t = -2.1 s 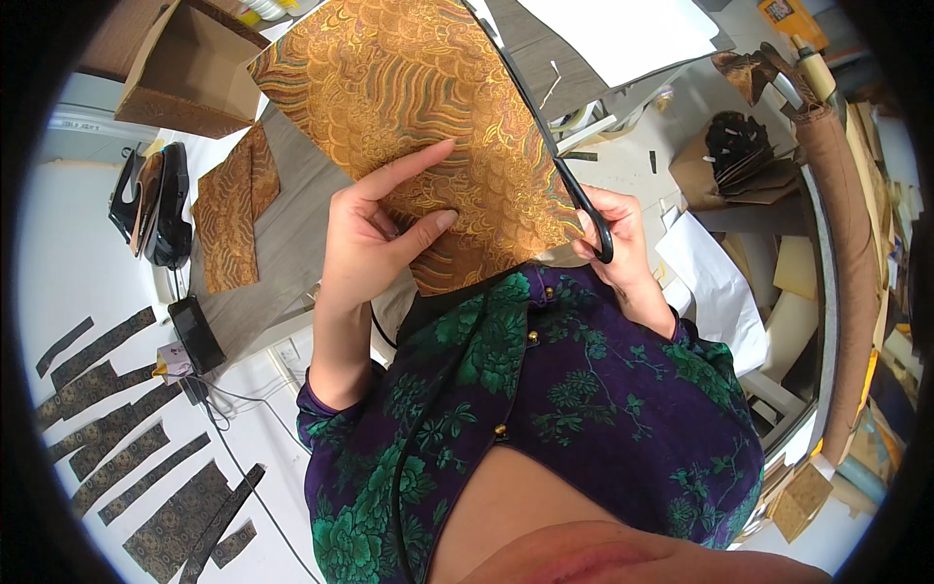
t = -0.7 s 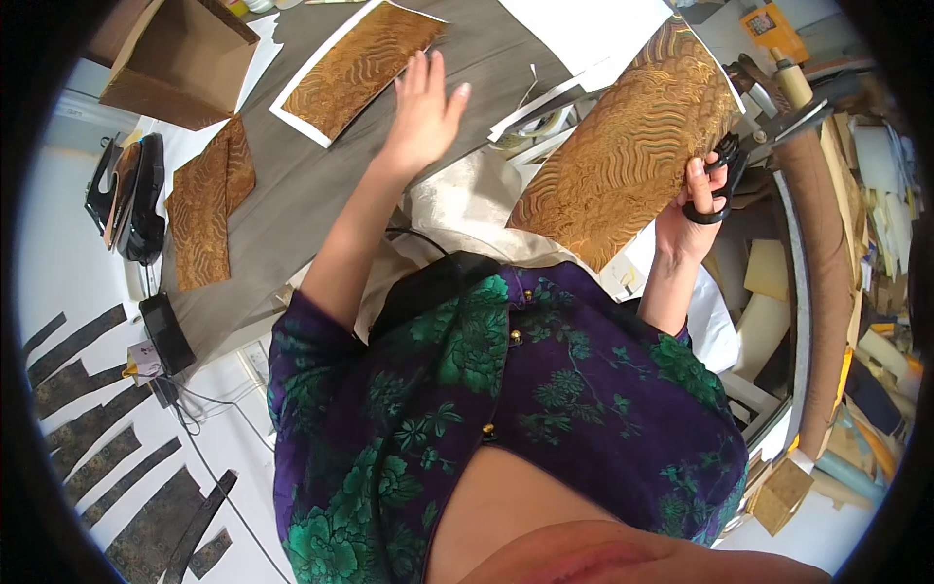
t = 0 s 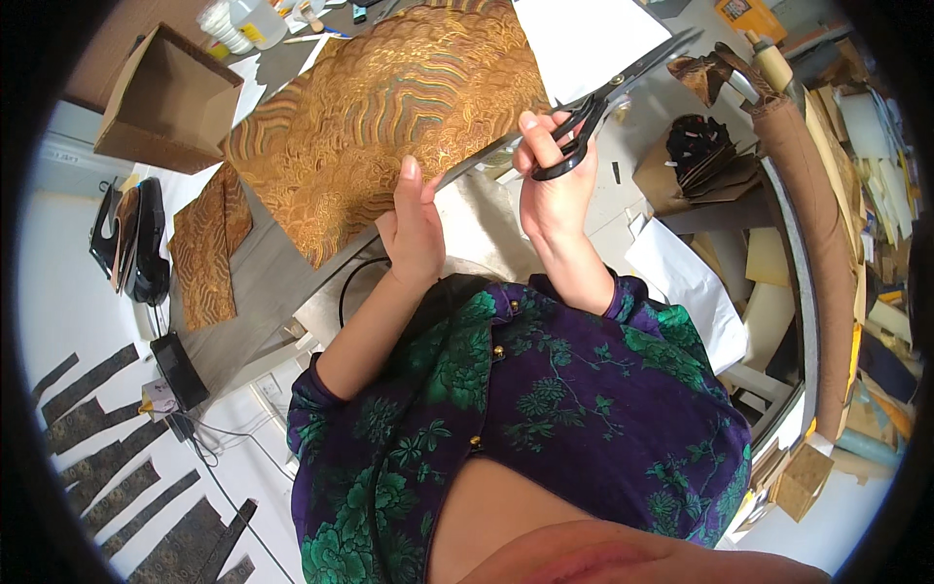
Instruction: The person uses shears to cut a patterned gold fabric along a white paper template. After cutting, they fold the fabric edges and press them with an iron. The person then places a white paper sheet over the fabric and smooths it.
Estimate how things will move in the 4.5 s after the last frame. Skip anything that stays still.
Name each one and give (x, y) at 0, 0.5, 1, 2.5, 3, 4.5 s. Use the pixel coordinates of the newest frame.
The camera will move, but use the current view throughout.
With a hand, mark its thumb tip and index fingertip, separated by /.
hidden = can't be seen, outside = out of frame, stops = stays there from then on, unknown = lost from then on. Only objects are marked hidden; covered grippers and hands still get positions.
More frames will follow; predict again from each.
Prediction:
black shears: (607, 99) (476, 173) (466, 186) (468, 184) (469, 180) (488, 159)
gold patterned fabric panel: (387, 117) (233, 200) (233, 209) (241, 203) (242, 199) (290, 181)
left hand: (408, 161)/(424, 139) (288, 152)/(280, 118) (283, 154)/(315, 110) (307, 146)/(321, 105) (305, 158)/(276, 139) (366, 168)/(329, 143)
right hand: (528, 121)/(550, 124) (493, 247)/(482, 216) (492, 259)/(476, 230) (486, 261)/(472, 230) (484, 263)/(473, 230) (495, 232)/(482, 206)

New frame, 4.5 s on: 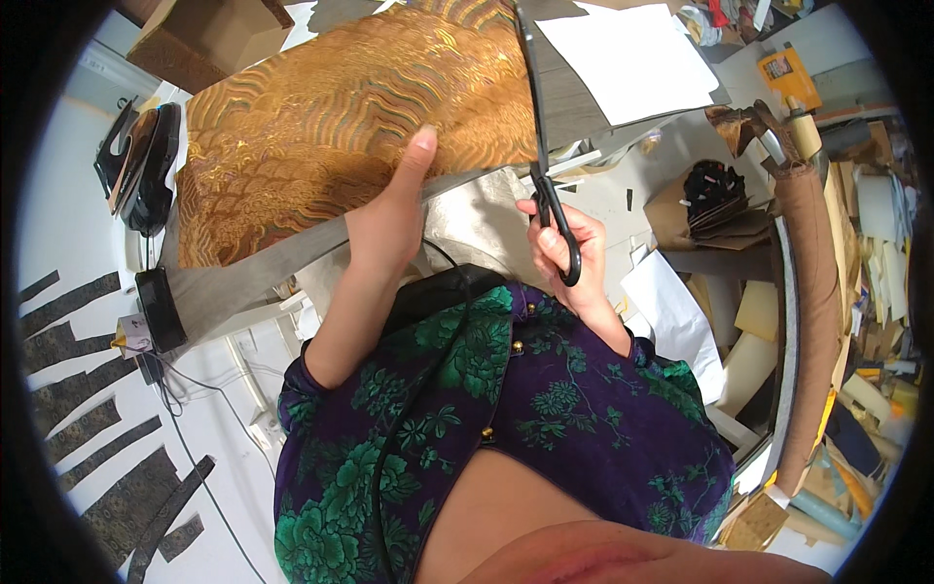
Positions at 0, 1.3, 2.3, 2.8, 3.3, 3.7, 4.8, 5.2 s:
black shears: (541, 158) (649, 176) (583, 149) (478, 180) (482, 172) (485, 171) (493, 173) (493, 172)
gold patterned fabric panel: (358, 124) (212, 178) (216, 273) stops
gold patterned fabric panel with white backing border: (434, 20) (434, 20) (357, 45) (218, 138) (239, 139) (238, 143) (249, 143) (252, 140)
left hand: (426, 135)/(388, 101) (212, 222)/(201, 197) (368, 81)/(371, 64) (320, 89)/(319, 77) (344, 93)/(337, 82) (347, 93)/(334, 83) (368, 101)/(343, 86) (369, 101)/(344, 89)
right hand: (533, 230)/(523, 202) (611, 228)/(628, 203) (559, 202)/(573, 185) (486, 260)/(480, 225) (490, 248)/(482, 216) (498, 250)/(485, 218) (516, 247)/(492, 217) (512, 244)/(492, 217)

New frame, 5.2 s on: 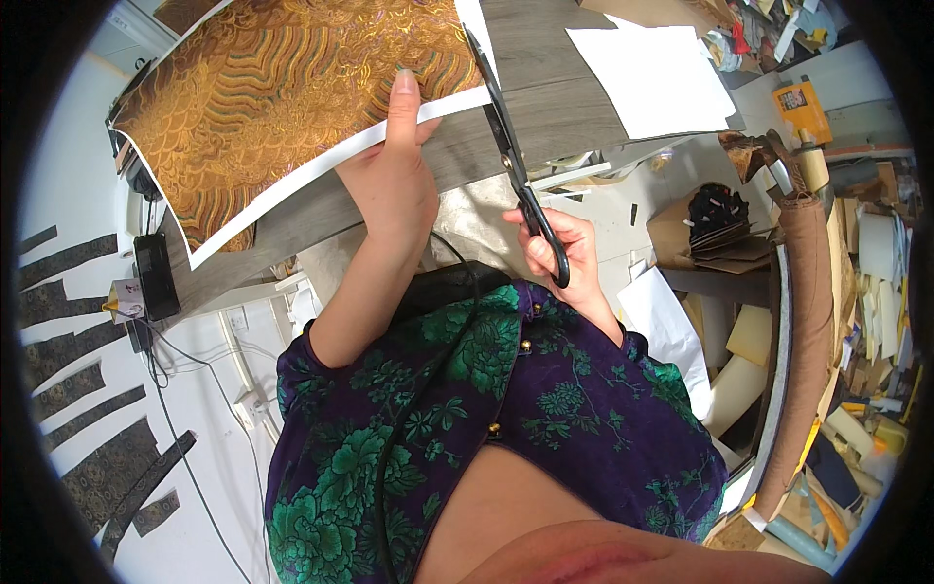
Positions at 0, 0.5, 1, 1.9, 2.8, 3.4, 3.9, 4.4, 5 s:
black shears: (515, 171) (513, 171) (525, 168) (538, 175) (584, 155) (575, 184) (551, 186) stops
gold patterned fabric panel with white backing border: (295, 99) (298, 104) (323, 113) (370, 120) (422, 130) (368, 63) (344, 75) (364, 88) (367, 91)
left hand: (406, 84)/(381, 69) (405, 85)/(380, 69) (439, 102)/(424, 87) (475, 130)/(462, 107) (522, 177)/(515, 156) (354, 89)/(348, 79) (308, 70)/(309, 65) (322, 81)/(324, 70) (325, 81)/(329, 70)
right hand: (527, 243)/(509, 215) (518, 246)/(506, 217) (530, 239)/(513, 209) (529, 229)/(521, 201) (568, 217)/(550, 212) (579, 255)/(566, 220) (556, 258)/(551, 224) (563, 255)/(546, 219) (565, 254)/(547, 224)

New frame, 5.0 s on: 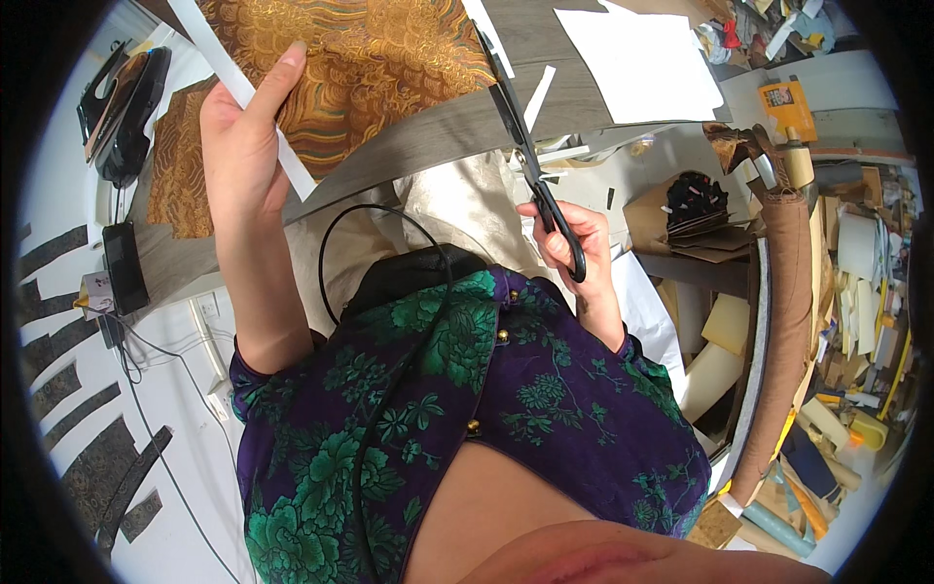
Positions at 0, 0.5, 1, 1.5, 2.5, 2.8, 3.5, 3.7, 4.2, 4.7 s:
black shears: (530, 164) (530, 165) (528, 160) (530, 160) (545, 187) (552, 168) (560, 152) (565, 146) (571, 148) (610, 132)
gold patterned fabric panel with white backing border: (339, 64) (354, 64) (359, 51) (376, 50) (412, 58) (429, 74) (471, 111) (478, 120) (483, 124) (458, 133)
left hand: (293, 53)/(298, 42) (301, 58)/(311, 46) (318, 64)/(322, 51) (344, 73)/(348, 58) (394, 111)/(395, 80) (408, 128)/(410, 93) (441, 158)/(451, 139) (444, 164)/(456, 146) (451, 172)/(461, 162) (414, 180)/(398, 198)
right hand: (545, 241)/(526, 208) (540, 241)/(525, 211) (532, 241)/(521, 213) (534, 235)/(520, 204) (534, 225)/(523, 197) (539, 219)/(529, 187) (543, 211)/(538, 179) (555, 203)/(544, 179) (561, 206)/(550, 184) (598, 198)/(578, 172)

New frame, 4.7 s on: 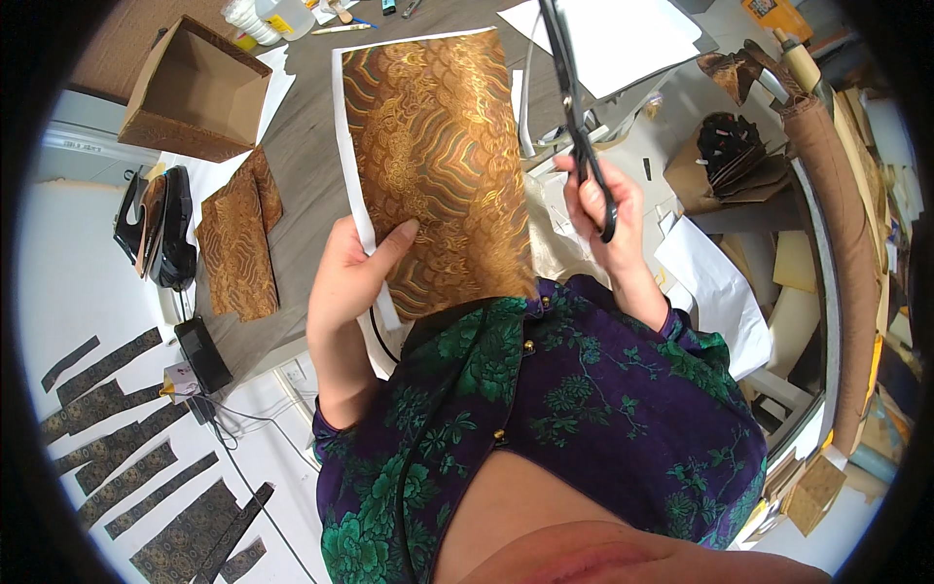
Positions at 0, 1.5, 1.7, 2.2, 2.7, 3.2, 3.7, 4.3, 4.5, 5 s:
black shears: (574, 114) (471, 195) (473, 196) (472, 198) (474, 197) (473, 197) (476, 194) (479, 187) (480, 185) (479, 177)
gold patterned fabric panel with white backing border: (435, 172) (231, 212) (230, 217) (226, 223) (228, 213) (227, 207) (243, 195) (262, 197) (260, 197) (286, 180)
left hand: (412, 226)/(404, 245) (247, 173)/(258, 132) (245, 174)/(251, 135) (244, 176)/(254, 135) (243, 175)/(260, 132) (243, 173)/(263, 131) (263, 166)/(274, 130) (311, 158)/(302, 136) (318, 154)/(300, 134) (356, 151)/(330, 132)
right hand: (583, 183)/(562, 164) (513, 265)/(487, 239) (516, 267)/(490, 241) (517, 269)/(491, 240) (513, 270)/(493, 240) (511, 272)/(492, 243) (510, 267)/(489, 237) (507, 259)/(488, 231) (507, 259)/(489, 230) (501, 251)/(486, 224)

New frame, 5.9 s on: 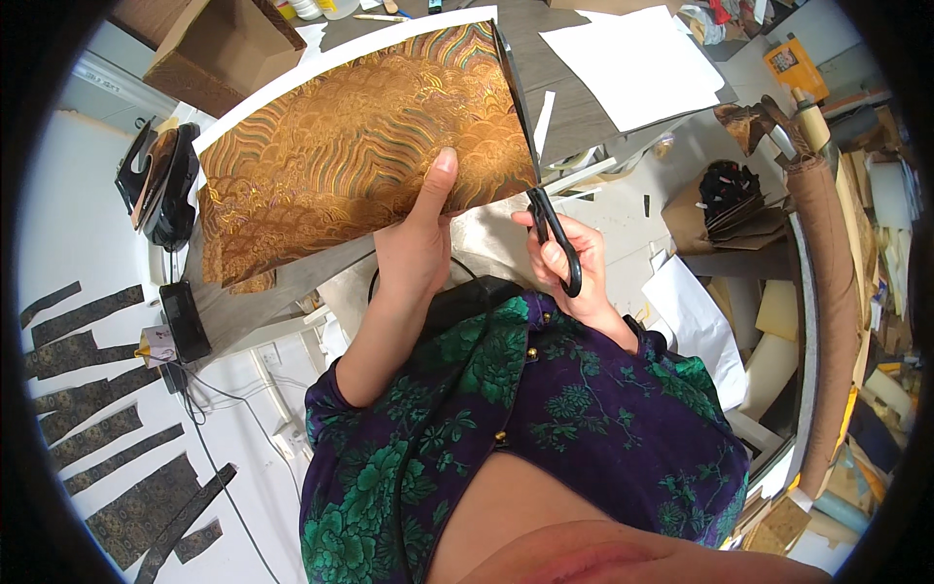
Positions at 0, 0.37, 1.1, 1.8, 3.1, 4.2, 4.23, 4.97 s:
black shears: (534, 178) (536, 181) (552, 172) (543, 195) stops
gold patterned fabric panel with white backing border: (365, 143) (365, 143) (328, 134) (336, 147) (333, 143) (328, 143) (328, 143) (339, 148)
left hand: (445, 160)/(419, 129) (450, 161)/(420, 127) (397, 152)/(356, 127) (329, 180)/(325, 137) (321, 177)/(318, 130) (318, 176)/(315, 134) (317, 176)/(314, 135) (337, 188)/(333, 141)
right hand: (540, 247)/(522, 215) (535, 246)/(519, 217) (558, 240)/(538, 215) (577, 267)/(551, 234) (587, 272)/(553, 236) (576, 276)/(553, 240) stops

